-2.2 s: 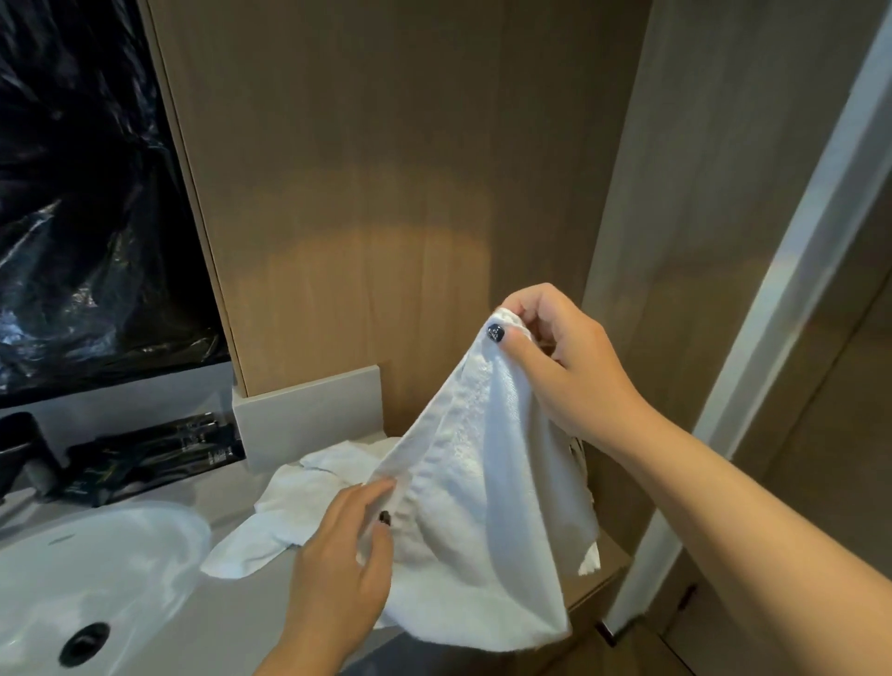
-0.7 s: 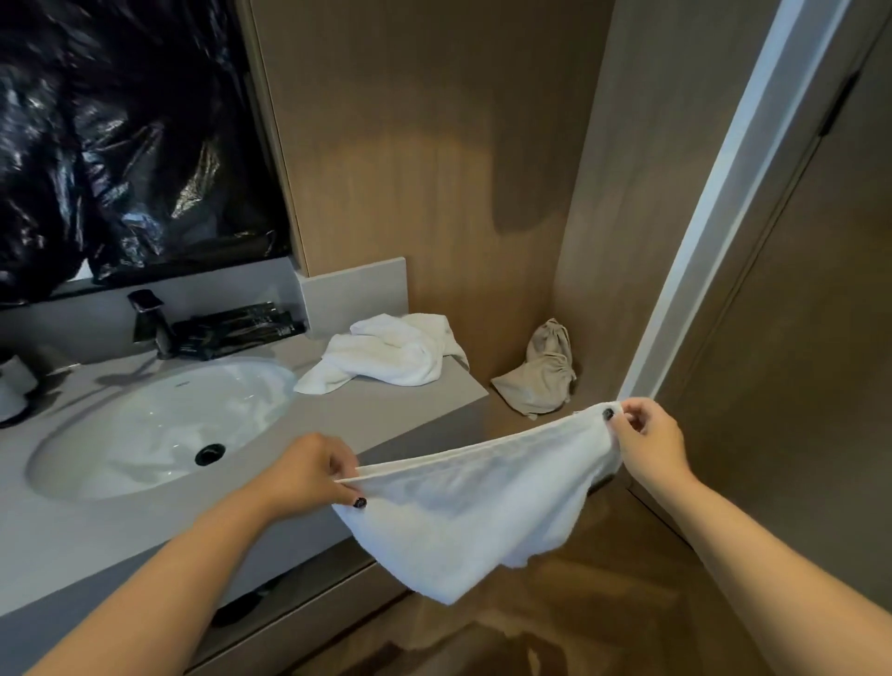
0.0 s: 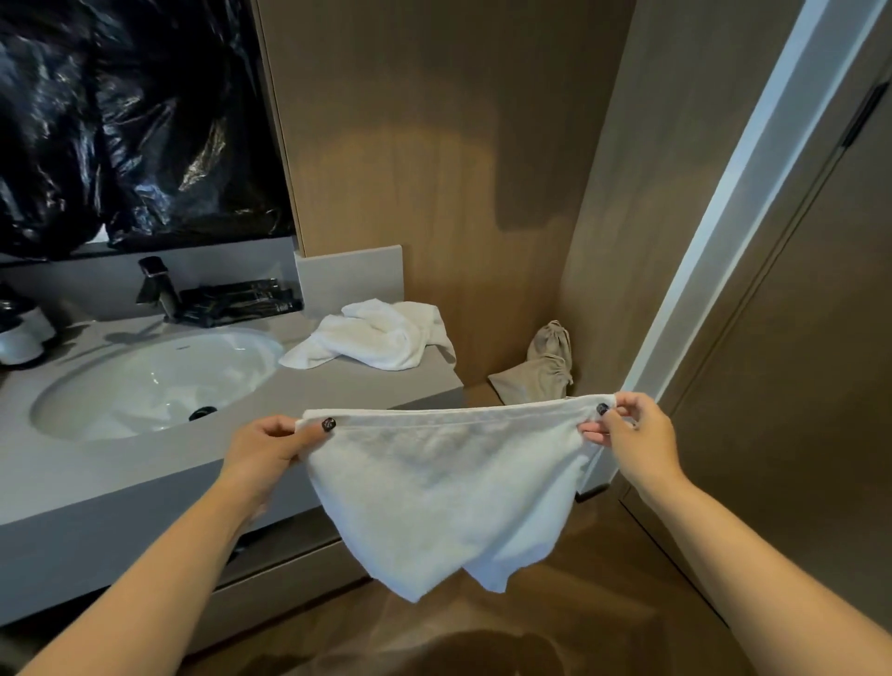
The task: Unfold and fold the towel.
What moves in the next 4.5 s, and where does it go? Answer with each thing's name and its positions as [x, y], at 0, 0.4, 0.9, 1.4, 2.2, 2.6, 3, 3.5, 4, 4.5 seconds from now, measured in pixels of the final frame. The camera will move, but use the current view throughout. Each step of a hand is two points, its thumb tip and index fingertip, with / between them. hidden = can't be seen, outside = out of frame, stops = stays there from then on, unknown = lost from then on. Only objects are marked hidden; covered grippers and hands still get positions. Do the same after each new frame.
white hand towel: [449, 488] [413, 442] [351, 368] [361, 369] [346, 353] [353, 345] [358, 347] [361, 344] [369, 355] [369, 351]
left hand: [329, 425]/[317, 434] [304, 391]/[294, 393] [265, 310]/[258, 318] [295, 325]/[281, 318] [300, 343]/[291, 327] [303, 423]/[278, 408] [333, 415]/[310, 403] [264, 399]/[265, 391] [286, 410]/[275, 421] [295, 398]/[305, 406]
right hand: [608, 409]/[604, 402] [552, 390]/[545, 379] [448, 299]/[448, 290] [399, 313]/[413, 301] [348, 335]/[354, 321] [349, 385]/[343, 378] [363, 420]/[336, 382] [391, 408]/[362, 383] [420, 431]/[393, 406] [393, 411]/[349, 387]

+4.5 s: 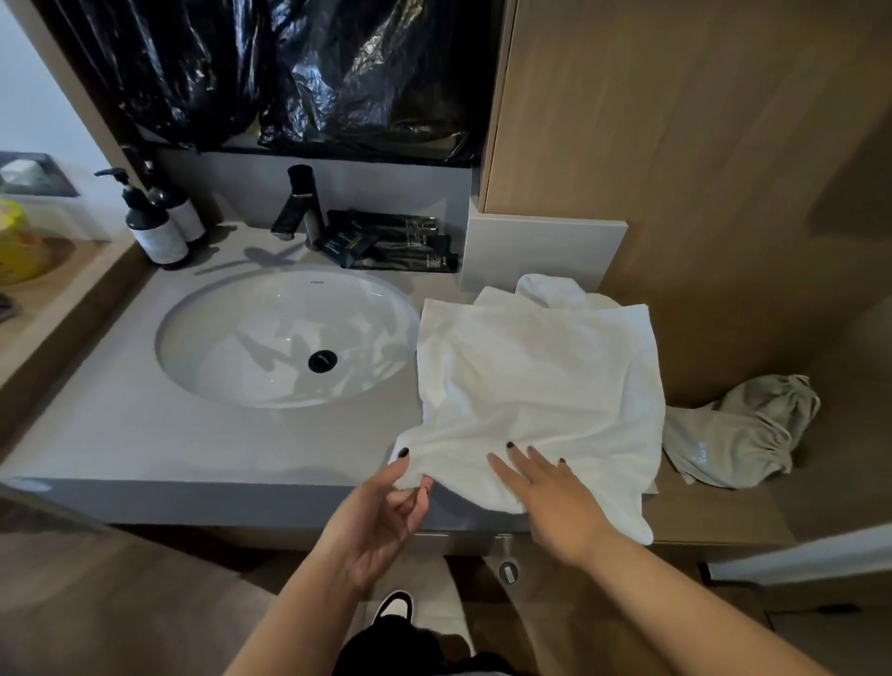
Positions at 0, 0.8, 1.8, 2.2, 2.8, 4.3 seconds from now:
left hand: [415, 462]/[426, 466] [424, 494]/[434, 482] [395, 514]/[399, 504] [432, 467]/[411, 455] [404, 494]/[391, 505] [383, 501]/[376, 498]
right hand: [542, 502]/[491, 443] [554, 496]/[500, 441] [554, 497]/[503, 444] [551, 500]/[503, 442] [552, 504]/[503, 441] [549, 500]/[522, 450]

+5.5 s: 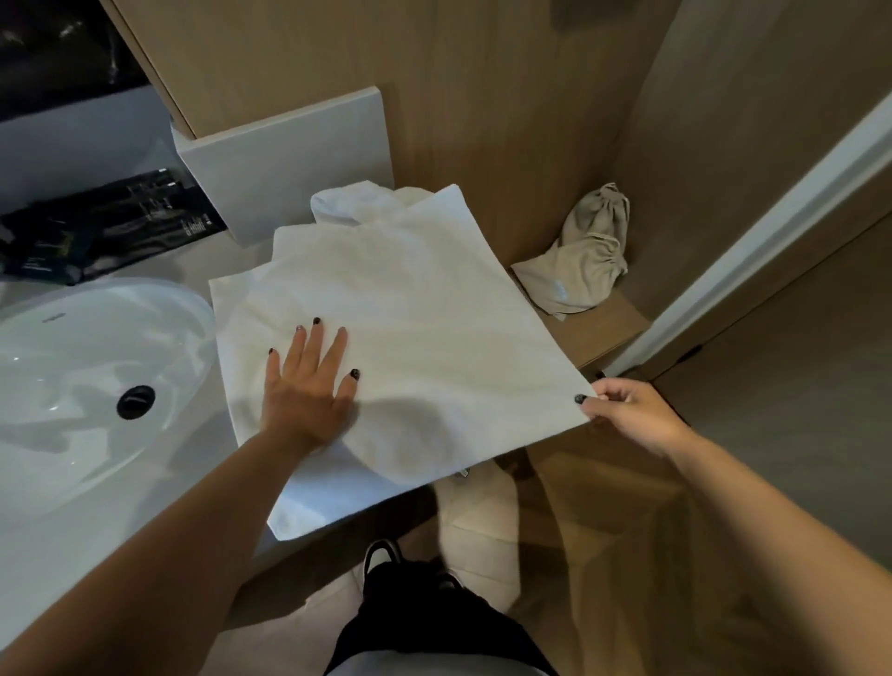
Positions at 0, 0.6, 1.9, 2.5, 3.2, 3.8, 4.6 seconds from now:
white hand towel: [397, 355] [371, 340] [371, 340] [371, 340] [386, 346] [376, 376] [370, 383]
left hand: [350, 377]/[340, 339] [369, 411]/[348, 365] [301, 358]/[275, 321] [296, 460]/[265, 426] [309, 504]/[293, 516] [249, 515]/[261, 518] [152, 494]/[170, 474]
right hand: [580, 407]/[579, 415] [402, 394]/[393, 357] [374, 332]/[367, 295] [445, 410]/[451, 362] [359, 466]/[360, 475] [478, 428]/[484, 418] [615, 441]/[583, 418]

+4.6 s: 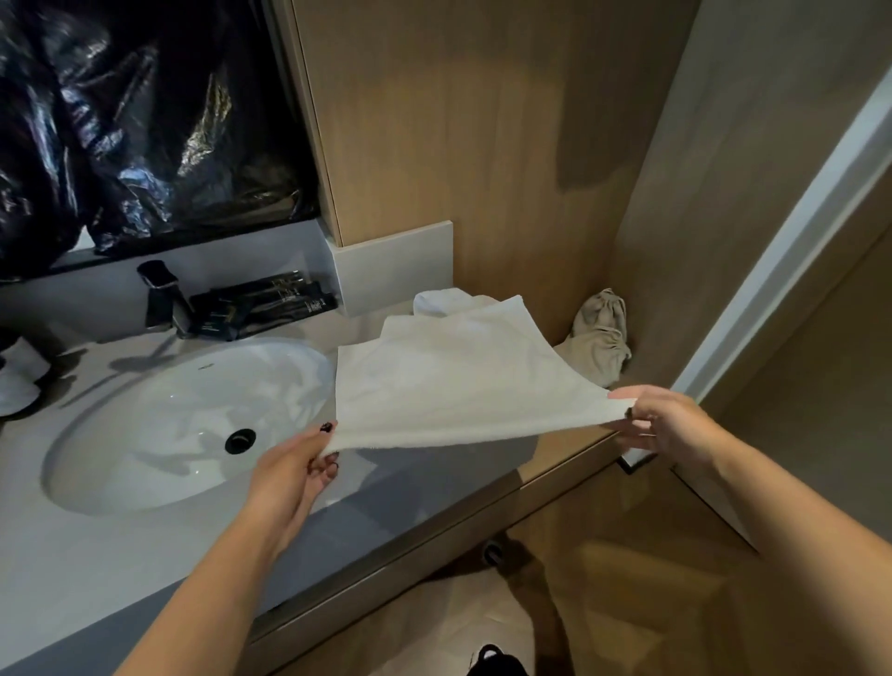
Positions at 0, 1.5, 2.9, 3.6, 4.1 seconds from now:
white hand towel: [460, 383] [447, 357] [403, 440] [410, 420] [410, 420]
left hand: [331, 436]/[340, 427] [340, 336]/[344, 348] [268, 425]/[261, 443] [369, 428]/[346, 399] [354, 443]/[323, 414]
right hand: [630, 415]/[607, 401] [518, 294]/[512, 301] [484, 351]/[476, 348] [412, 417]/[405, 386] [439, 405]/[436, 375]

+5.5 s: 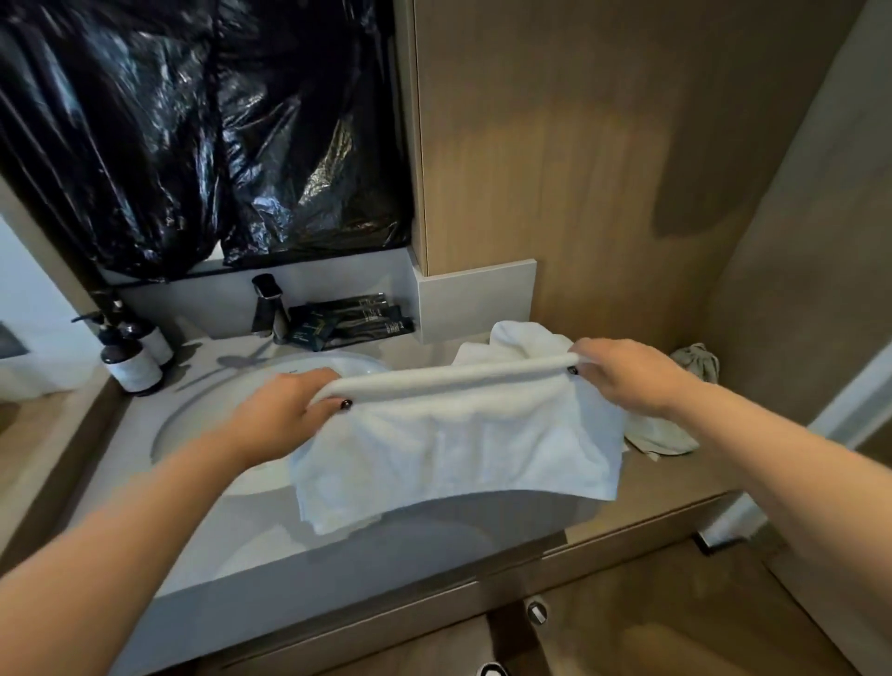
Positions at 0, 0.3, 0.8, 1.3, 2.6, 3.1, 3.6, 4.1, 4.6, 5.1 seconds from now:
white hand towel: [460, 439] [466, 447] [471, 419] [464, 430] [473, 452] [481, 446] [481, 446] [481, 446] [490, 452] [479, 512]
left hand: [340, 402]/[344, 402] [355, 442]/[341, 426] [366, 394]/[364, 395] [347, 419]/[348, 411] [416, 504]/[408, 488] [433, 465]/[420, 457] [410, 492]/[382, 458] [491, 452]/[489, 415] [481, 455]/[464, 433] [458, 491]/[448, 486]
right hand: [578, 367]/[577, 372] [563, 384]/[574, 384] [552, 361]/[550, 361] [580, 404]/[571, 396] [591, 466]/[586, 454] [471, 444]/[469, 444] [527, 440]/[535, 403] [548, 439]/[575, 412] [524, 464]/[516, 483] [499, 476]/[496, 468]

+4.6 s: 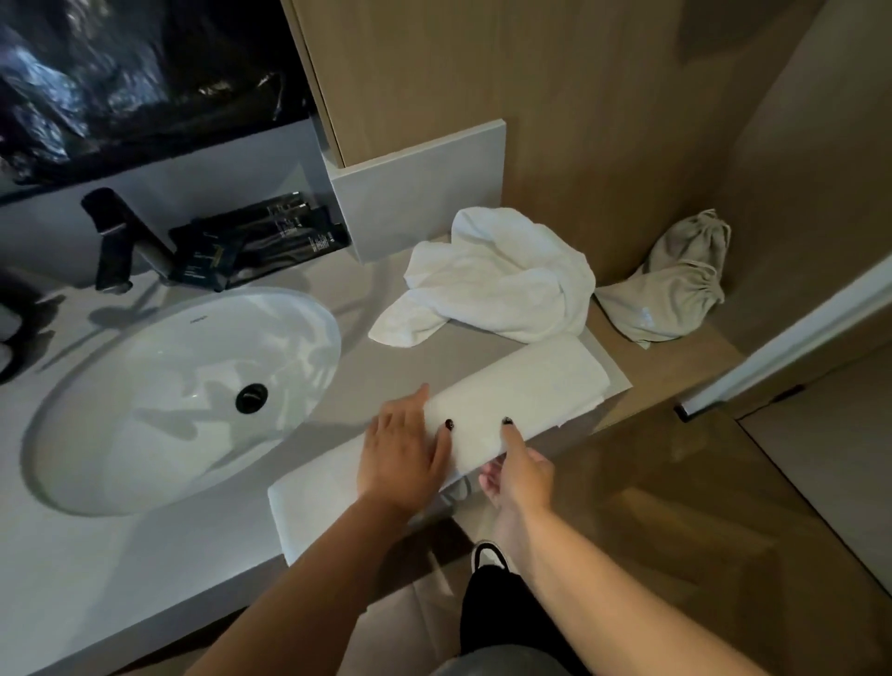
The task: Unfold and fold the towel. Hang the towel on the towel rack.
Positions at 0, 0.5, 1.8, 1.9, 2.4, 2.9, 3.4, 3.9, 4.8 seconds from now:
white hand towel: [453, 435] [436, 561] hidden hidden hidden hidden hidden hidden hidden
left hand: [445, 426]/[423, 392] [414, 494]/[402, 485] unknown
right hand: [502, 425]/[493, 444] [466, 476]/[462, 459] unknown

